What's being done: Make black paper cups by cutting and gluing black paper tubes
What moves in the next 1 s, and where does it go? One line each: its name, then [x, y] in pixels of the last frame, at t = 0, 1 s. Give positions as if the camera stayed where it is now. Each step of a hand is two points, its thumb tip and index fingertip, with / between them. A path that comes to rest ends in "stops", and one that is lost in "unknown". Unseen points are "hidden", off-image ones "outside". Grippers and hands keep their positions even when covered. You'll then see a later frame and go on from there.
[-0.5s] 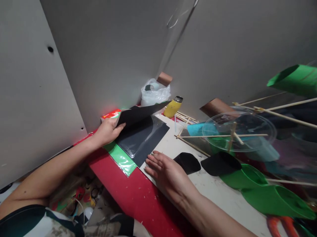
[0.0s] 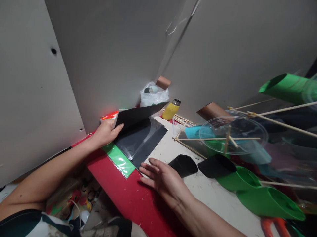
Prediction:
stack of colored paper sheets: [138, 114] [139, 136]
left hand: [123, 126]/[114, 132] [121, 151]/[128, 144]
right hand: [150, 159]/[150, 160] [143, 150]/[142, 150]

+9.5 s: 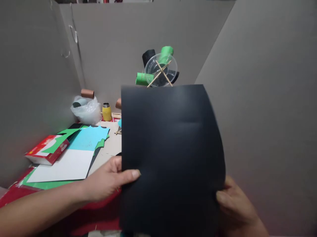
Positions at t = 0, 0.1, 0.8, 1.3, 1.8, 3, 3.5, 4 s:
black paper sheet: [171, 158] [157, 145] [64, 155] [53, 175] [48, 174] [118, 176] [119, 174] [120, 171]
black paper cup: hidden hidden [122, 168] [122, 168] [122, 168] hidden [163, 165] [161, 160]
left hand: [142, 174]/[146, 174] [123, 161]/[125, 159] [41, 183]/[43, 171] [22, 202]/[26, 191] [14, 205]/[22, 190] [92, 180]/[91, 170] [80, 209]/[97, 195] [91, 212]/[101, 194]
right hand: [213, 189]/[193, 182] [212, 189]/[190, 175] [183, 187]/[168, 177] [168, 187]/[156, 176] [129, 177]/[120, 161] unknown

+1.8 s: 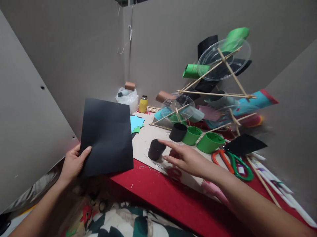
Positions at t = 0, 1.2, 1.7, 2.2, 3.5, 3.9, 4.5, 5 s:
black paper sheet: [106, 137] [153, 155] [154, 154] [154, 152] [154, 152] [154, 152] [155, 159] [140, 143]
black paper cup: [157, 150] hidden [204, 157] [201, 154] stops
left hand: [92, 147]/[92, 142] [134, 150]/[131, 144] [124, 166]/[135, 162] [130, 172]/[137, 163] unknown

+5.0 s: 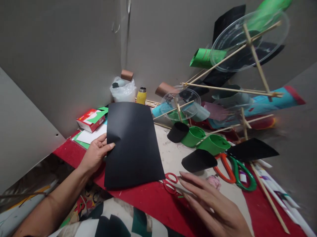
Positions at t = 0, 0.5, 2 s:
black paper sheet: [132, 144] [123, 143] [159, 163]
left hand: [117, 145]/[117, 133] [110, 141]/[108, 131] [143, 136]/[144, 133]
right hand: [192, 195]/[179, 186] [183, 192]/[172, 181] [201, 152]/[193, 148]

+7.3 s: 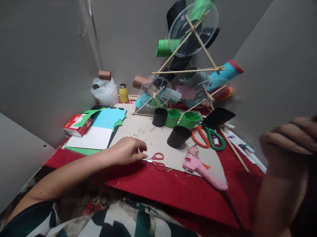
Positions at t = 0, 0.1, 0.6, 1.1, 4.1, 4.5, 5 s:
black paper sheet: [310, 197] [311, 188] [293, 202] [300, 195] hidden hidden hidden
left hand: [148, 161]/[147, 158] [143, 165]/[143, 158] [151, 156]/[148, 156] [146, 146]/[147, 149] [118, 184]/[124, 164] [98, 180]/[99, 182] [126, 186]/[115, 194]
right hand: [301, 112]/outside [292, 109]/[303, 113] [284, 109]/[306, 116] [280, 114]/[302, 117] unknown

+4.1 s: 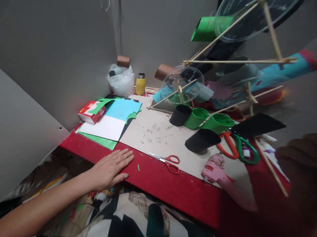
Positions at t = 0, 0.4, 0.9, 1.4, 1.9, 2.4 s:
black paper sheet: hidden hidden hidden [206, 145] [140, 107] [139, 114]
pink glue gun: [223, 179] [223, 179] [223, 179] [223, 179] [223, 179] [259, 180]
left hand: [127, 176]/[134, 158] [108, 169]/[107, 171] [137, 181]/[124, 186] [181, 141]/[182, 137] [134, 111]/[131, 107] [133, 114]/[132, 111]

